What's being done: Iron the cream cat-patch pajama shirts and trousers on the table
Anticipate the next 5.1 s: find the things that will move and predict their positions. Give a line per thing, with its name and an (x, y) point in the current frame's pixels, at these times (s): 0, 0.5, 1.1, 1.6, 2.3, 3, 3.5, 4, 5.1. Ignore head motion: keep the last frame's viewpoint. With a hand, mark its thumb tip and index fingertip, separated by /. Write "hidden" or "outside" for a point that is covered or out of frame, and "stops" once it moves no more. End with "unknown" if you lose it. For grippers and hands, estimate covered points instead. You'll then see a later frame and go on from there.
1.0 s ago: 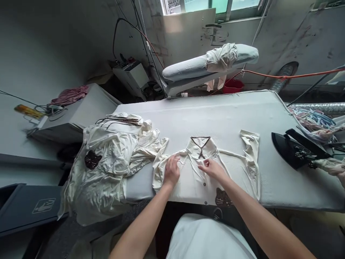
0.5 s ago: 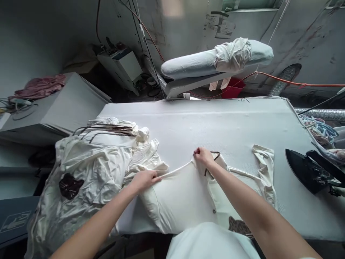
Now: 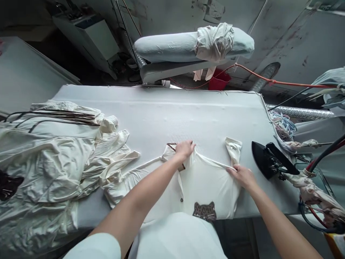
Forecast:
cream cat-patch pajama shirt: (188, 187) (183, 190) (183, 197) (180, 195) (178, 190) (189, 195) (182, 185) (186, 190) (161, 188)
black steam iron: (271, 160) (271, 160) (271, 160) (271, 160) (271, 160) (263, 161) (193, 194) (215, 175) (181, 189)
left hand: (197, 146)/(193, 148) (173, 158)/(168, 162) (168, 169)/(166, 170) (164, 165)/(168, 164) (185, 153)/(183, 162) (177, 194)/(181, 185) (197, 155)/(193, 161) (197, 153)/(196, 151) (166, 155)/(167, 156)
right hand: (229, 169)/(233, 174) (188, 156)/(191, 160) (196, 164)/(195, 163) (198, 161)/(195, 157) (188, 170)/(185, 170) (263, 152)/(264, 152) (179, 203)/(185, 197) (202, 170)/(208, 173) (162, 184)/(169, 186)

